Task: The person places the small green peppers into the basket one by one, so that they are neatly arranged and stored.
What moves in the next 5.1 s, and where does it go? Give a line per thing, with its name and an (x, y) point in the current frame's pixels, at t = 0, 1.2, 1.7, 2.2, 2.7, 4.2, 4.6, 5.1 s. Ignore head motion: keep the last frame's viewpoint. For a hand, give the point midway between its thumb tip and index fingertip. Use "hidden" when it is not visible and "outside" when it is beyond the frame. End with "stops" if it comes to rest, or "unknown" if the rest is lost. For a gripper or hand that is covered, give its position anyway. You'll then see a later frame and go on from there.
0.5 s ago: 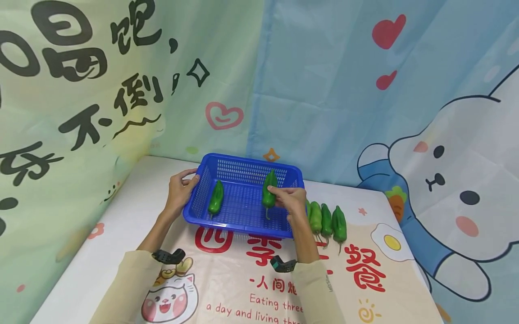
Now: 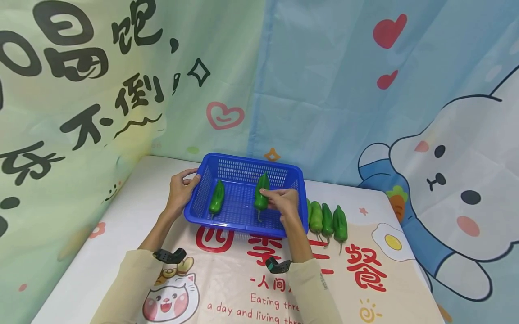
small green pepper: (262, 193) (244, 194) (238, 195) (233, 199) (233, 200) (224, 201) stops
right hand: (270, 191) (255, 190) (250, 191) (247, 194) (246, 193) (233, 196) (237, 196) (254, 187)

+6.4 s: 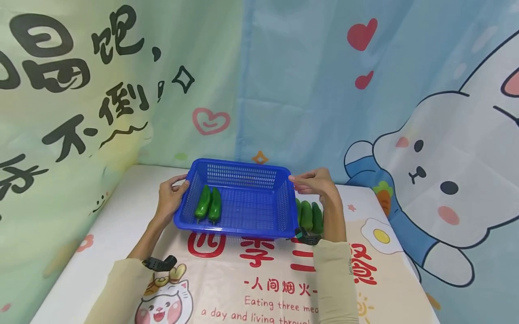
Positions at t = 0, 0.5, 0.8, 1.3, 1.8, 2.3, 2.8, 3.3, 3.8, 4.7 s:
plump green pepper: (330, 221) (330, 221) (330, 221) (330, 221) (330, 221) (330, 222) (330, 221) (330, 221) (331, 221) (330, 204)
right hand: (298, 177) (323, 183) (335, 191) (342, 203) (343, 213) (339, 216) (337, 218) (340, 218) (342, 217) (339, 200)

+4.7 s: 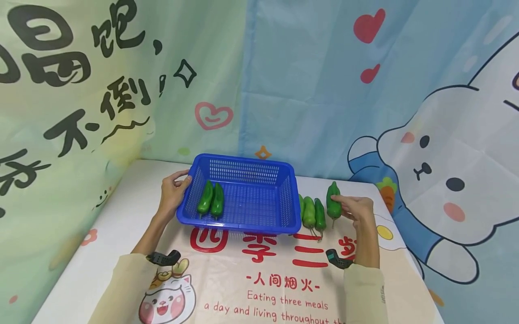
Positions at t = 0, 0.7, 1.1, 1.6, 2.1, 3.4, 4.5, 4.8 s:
plump green pepper: (333, 201) (319, 191) (305, 189) (294, 188) (284, 188) (256, 187) (241, 192) (238, 192)
right hand: (342, 197) (326, 186) (313, 184) (302, 184) (292, 184) (264, 183) (253, 185) (250, 186)

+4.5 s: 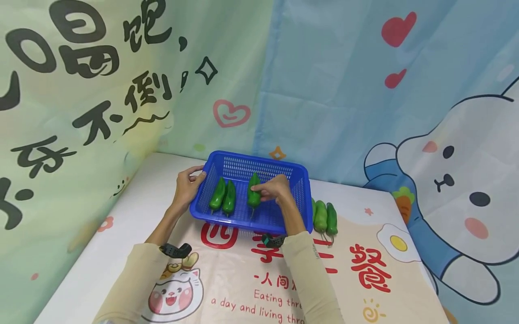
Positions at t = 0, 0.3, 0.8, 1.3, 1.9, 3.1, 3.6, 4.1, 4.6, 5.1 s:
plump green pepper: (254, 191) (250, 192) (244, 196) (245, 199) stops
right hand: (266, 185) (263, 186) (259, 187) (260, 189) (257, 192) (259, 189) (264, 188) (271, 187) (278, 185) (290, 183)

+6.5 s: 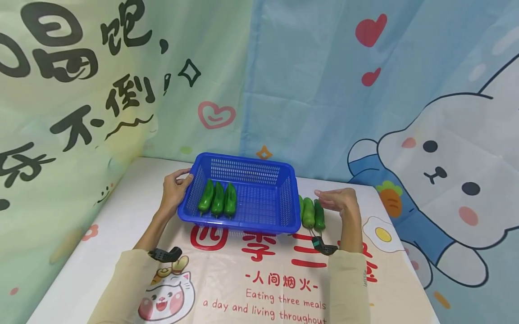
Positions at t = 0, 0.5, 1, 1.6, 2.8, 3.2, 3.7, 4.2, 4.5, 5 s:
slender green pepper: (319, 215) (319, 215) (319, 215) (319, 215) (320, 216) (321, 216) (323, 217) (325, 214) (323, 208) (320, 199)
right hand: (324, 191) (334, 201) (332, 208) (330, 210) (330, 211) (331, 210) (331, 210) (330, 205) (329, 202) (326, 194)

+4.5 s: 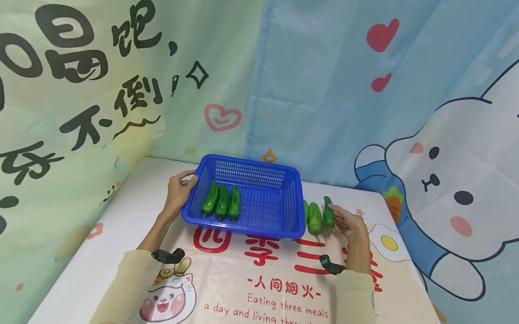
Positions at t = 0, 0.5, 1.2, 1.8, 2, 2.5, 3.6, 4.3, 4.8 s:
slender green pepper: (328, 213) (325, 205) (317, 199) (305, 191) (299, 188) (279, 187) (251, 197) (246, 202) (245, 203)
right hand: (334, 207) (332, 199) (325, 193) (313, 186) (307, 183) (289, 182) (262, 189) (263, 191) (259, 193)

